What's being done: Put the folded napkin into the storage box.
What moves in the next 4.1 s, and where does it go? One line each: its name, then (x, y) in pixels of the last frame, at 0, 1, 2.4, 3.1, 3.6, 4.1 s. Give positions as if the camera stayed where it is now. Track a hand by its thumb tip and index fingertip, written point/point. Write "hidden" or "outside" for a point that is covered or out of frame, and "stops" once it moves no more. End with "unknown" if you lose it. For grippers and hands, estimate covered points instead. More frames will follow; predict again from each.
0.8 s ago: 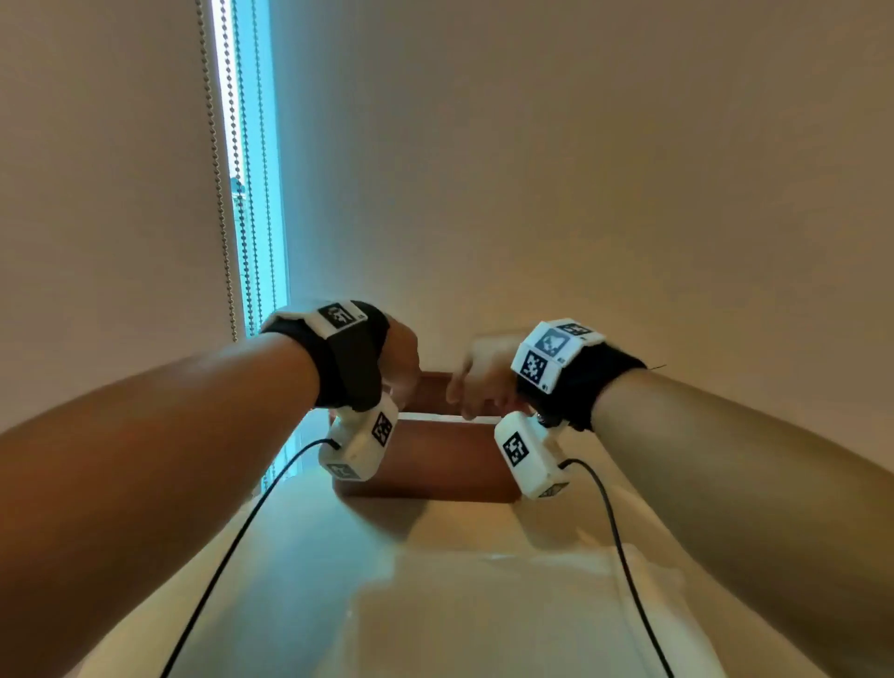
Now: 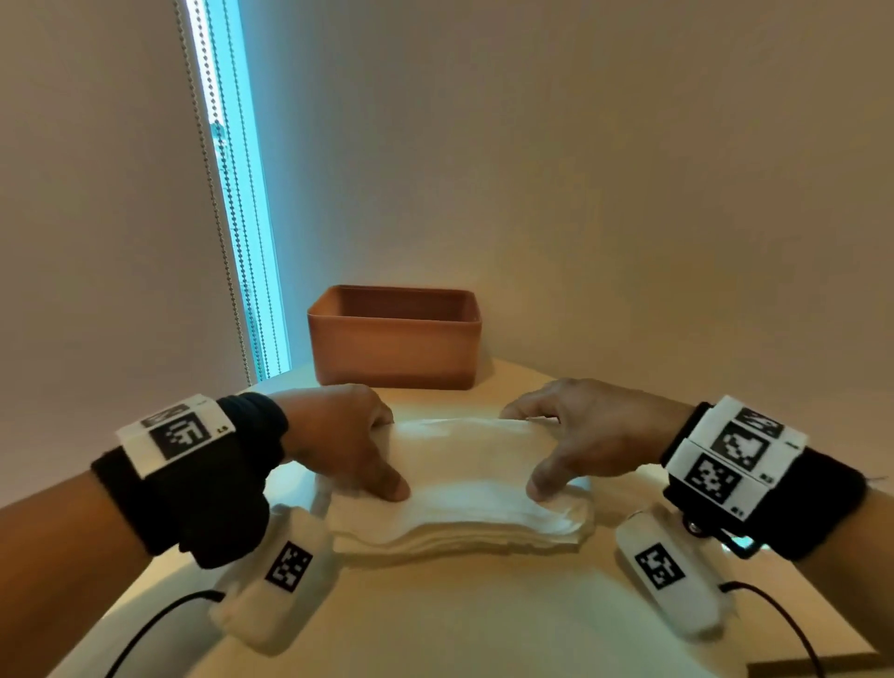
stack of folded white napkins: (464, 482) (458, 481) (452, 452) (425, 280) (403, 284) (407, 301)
left hand: (413, 491)/(399, 458) (413, 495)/(409, 442) (382, 461)/(384, 418) (355, 268)/(348, 243) unknown
right hand: (526, 493)/(491, 419) (508, 481)/(493, 450) (522, 464)/(520, 433) (486, 255)/(477, 259) (428, 275)/(455, 261) (440, 295)/(447, 290)

